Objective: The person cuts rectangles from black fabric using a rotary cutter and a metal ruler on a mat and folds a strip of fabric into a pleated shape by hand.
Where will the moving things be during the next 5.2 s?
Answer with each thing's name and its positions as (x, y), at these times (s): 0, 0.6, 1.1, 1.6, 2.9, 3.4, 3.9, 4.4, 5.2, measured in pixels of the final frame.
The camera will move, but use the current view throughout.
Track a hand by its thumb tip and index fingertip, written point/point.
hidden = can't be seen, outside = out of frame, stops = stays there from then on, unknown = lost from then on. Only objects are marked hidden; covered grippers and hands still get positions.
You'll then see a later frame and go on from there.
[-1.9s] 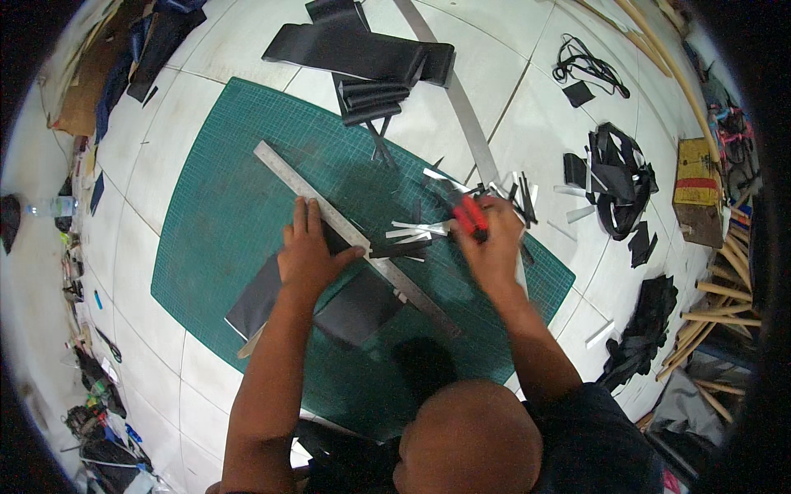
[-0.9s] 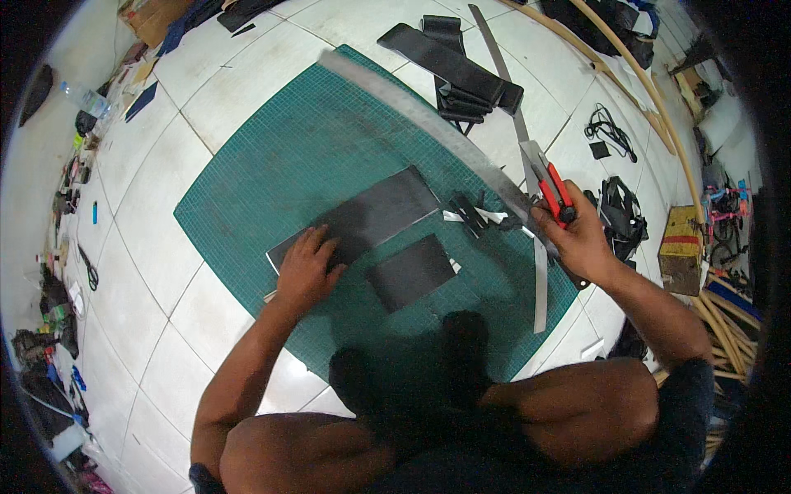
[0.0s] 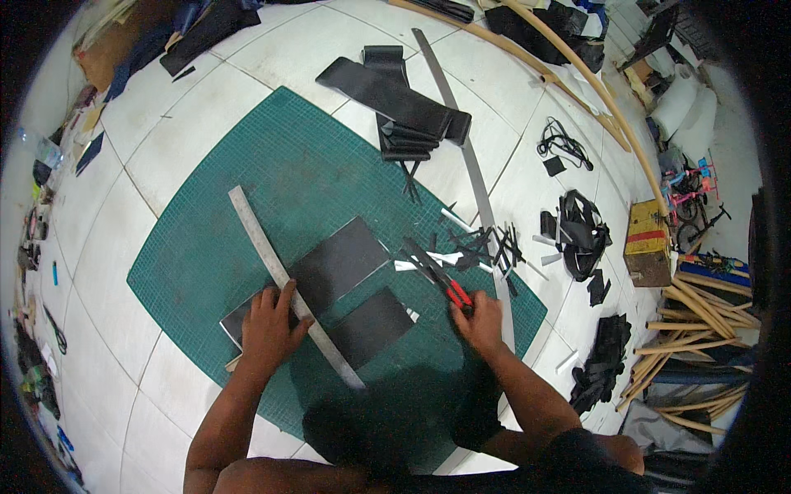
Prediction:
black fabric stack with metal clip: (300, 284) (265, 311) stops
black fabric rectangle template: (370, 327) (364, 328) (392, 308) (334, 262) (342, 258) (336, 263) (339, 262) (340, 259) (367, 213)
left hand: (307, 322)/(288, 285) (309, 323)/(288, 281) (315, 322)/(288, 276) (307, 317)/(282, 276) (323, 307)/(291, 266) (311, 327)/(273, 273) (320, 327)/(279, 269) stops
right hand: (452, 308)/(470, 302) (374, 339)/(404, 312) (428, 306)/(438, 297) (367, 256)/(377, 246) (329, 301)/(319, 278) (330, 295)/(316, 271) (328, 294)/(315, 271) (328, 294)/(315, 269) (450, 292)/(474, 282)

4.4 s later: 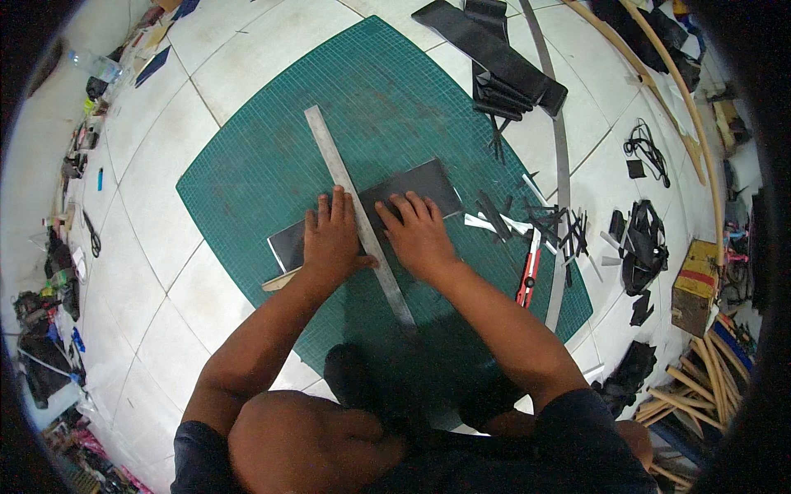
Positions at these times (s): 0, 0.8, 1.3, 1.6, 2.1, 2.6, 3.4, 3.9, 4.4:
red utility knife: (529, 272) (532, 267) (453, 251) (368, 227) (365, 220) (400, 282) (364, 218) (400, 280) (383, 202)
black fabric rectangle template: (412, 198) (443, 164) stops
left hand: (370, 264)/(344, 194) (373, 264)/(345, 194) (371, 266)/(342, 194) (367, 246)/(345, 190) (358, 233)/(344, 188) (374, 264)/(346, 190) (358, 236)/(344, 192) (375, 263)/(347, 190) (377, 266)/(348, 193)
right hand: (390, 231)/(382, 202) (511, 263)/(537, 260) (445, 255)/(460, 250) (373, 248)/(388, 240) (372, 242)/(379, 228) (400, 307)/(414, 291) (370, 241)/(384, 230) (405, 306)/(414, 292) (390, 222)/(403, 208)

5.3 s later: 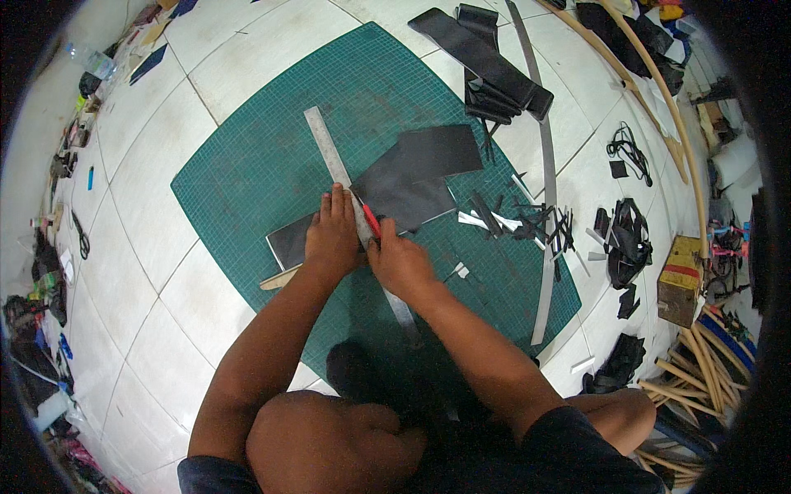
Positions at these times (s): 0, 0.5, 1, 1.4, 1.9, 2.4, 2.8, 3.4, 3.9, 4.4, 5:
red utility knife: (371, 220) (373, 222) (366, 182) (381, 184) (372, 215) (367, 214) (398, 275) (374, 224) (385, 251) (399, 276) (429, 272)
pile of cut black fabric pieces: (403, 194) (403, 194) (403, 198) (418, 202) stops
left hand: (366, 251)/(343, 190) (363, 246)/(344, 191) (371, 263)/(344, 193) (374, 262)/(347, 192) (361, 246)/(342, 190) (357, 238)/(342, 188) (372, 262)/(345, 190) (363, 246)/(345, 191) (368, 259)/(343, 193) unknown
right hand: (373, 242)/(385, 232) (374, 242)/(385, 231) (382, 190)/(370, 165) (397, 191)/(398, 175) (370, 239)/(385, 234) (372, 240)/(380, 228) (399, 302)/(412, 293) (372, 245)/(384, 239) (387, 274)/(400, 266) (397, 299)/(410, 290) (417, 269)/(419, 266)

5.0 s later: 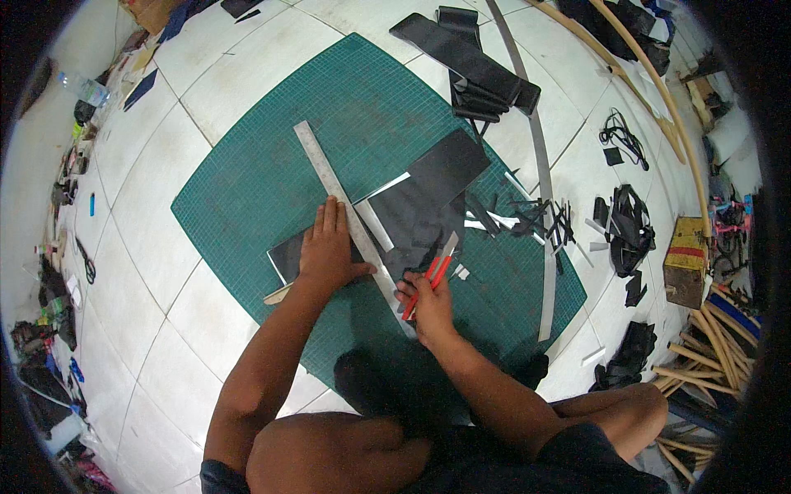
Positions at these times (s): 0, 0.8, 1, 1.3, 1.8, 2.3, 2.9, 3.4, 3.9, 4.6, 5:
short steel ruler: (357, 235) (355, 219) (362, 192) (453, 184) (510, 203) (510, 216) (356, 248) (361, 257) (359, 253) (365, 247) (360, 246)
red utility knife: (429, 277) (412, 283) (439, 270) (502, 268) (521, 274) (519, 283) (407, 319) (369, 215) (402, 216) (402, 322) (404, 322)
black fabric stack with metal clip: (314, 249) (314, 249) (314, 249) (314, 249) (337, 252) (333, 249) stops
pile of cut black fabric pieces: (414, 215) (414, 215) (414, 215) (414, 215) (414, 215) (414, 215) (414, 215) (414, 206) (407, 183) (415, 186) (415, 186)
left hand: (372, 272)/(339, 202) (348, 286)/(332, 215) (349, 279)/(331, 215) (349, 272)/(329, 213) (352, 270)/(343, 210) (352, 267)/(346, 221) (344, 255)/(336, 237) (360, 268)/(343, 231) (360, 274)/(343, 226) (364, 268)/(345, 212) (353, 270)/(341, 213)
right hand: (416, 275)/(419, 272) (403, 305)/(421, 287) (425, 291)/(444, 269) (479, 283)/(498, 266) (498, 285)/(518, 274) (492, 292)/(511, 284) (401, 335)/(417, 319) (362, 237)/(386, 214) (388, 228)/(410, 215) (392, 336)/(408, 321) (395, 335)/(410, 317)

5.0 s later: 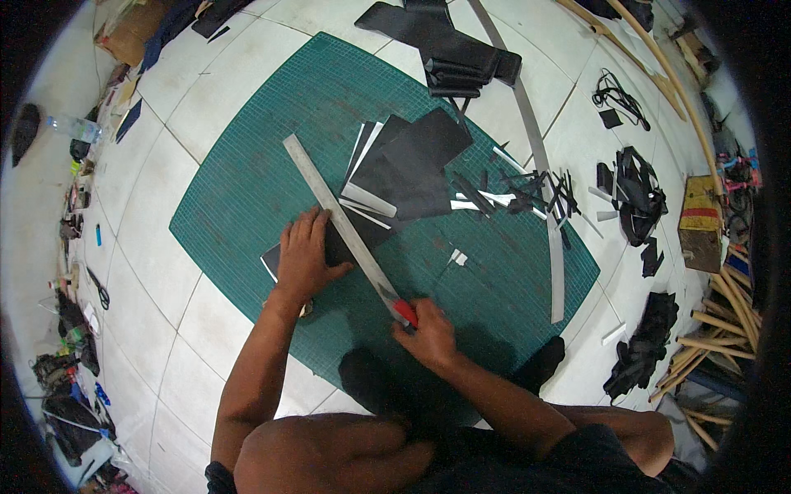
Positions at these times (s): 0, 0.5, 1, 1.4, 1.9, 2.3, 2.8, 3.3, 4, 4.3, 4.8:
short steel ruler: (352, 241) (367, 228) (379, 212) (370, 224) (351, 236) stops
red utility knife: (405, 314) (435, 307) (448, 297) (438, 307) (407, 315) (409, 317) (411, 320) (410, 317) (407, 255) (360, 224) (355, 222)
left hand: (348, 266)/(326, 211) (347, 264)/(327, 215) (346, 263)/(331, 222) (347, 260)/(333, 219) (346, 253)/(329, 216) (351, 256)/(329, 209) (351, 253)/(329, 207) (352, 257)/(328, 206) (356, 258)/(327, 202) (351, 252)/(326, 203) (348, 247)/(326, 202)
right hand: (398, 328)/(412, 308) (414, 318)/(434, 293) (426, 307)/(445, 284) (418, 316)/(435, 294) (403, 327)/(415, 309) (404, 328)/(416, 310) (403, 329)/(418, 313) (403, 328)/(419, 308) (403, 273)/(413, 253) (363, 245)/(375, 236) (357, 244)/(368, 234)

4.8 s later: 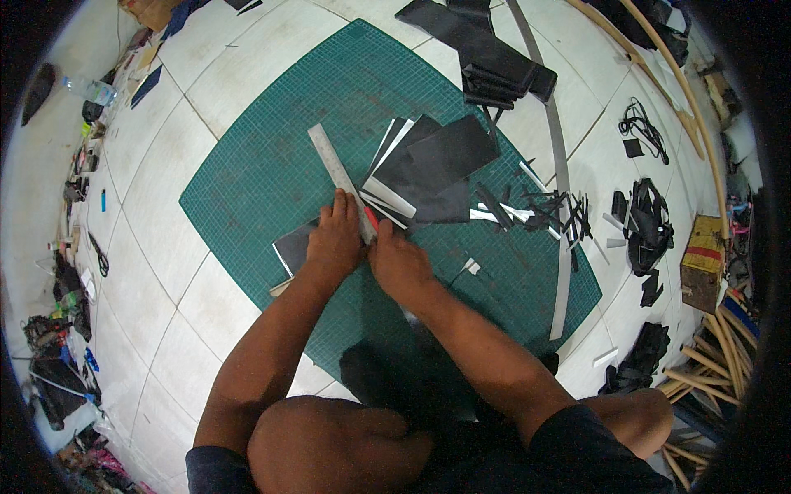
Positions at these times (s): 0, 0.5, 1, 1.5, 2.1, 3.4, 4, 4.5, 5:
red utility knife: (372, 219) (402, 274) (375, 222) (369, 219) (406, 277) (371, 220) (405, 276) (371, 225) (368, 217)
right hand: (372, 241)/(383, 232) (406, 300)/(418, 291) (377, 246)/(390, 240) (373, 245)/(385, 239) (408, 298)/(421, 287) (372, 248)/(386, 236) (407, 306)/(420, 294) (371, 251)/(386, 242) (374, 248)/(386, 235)

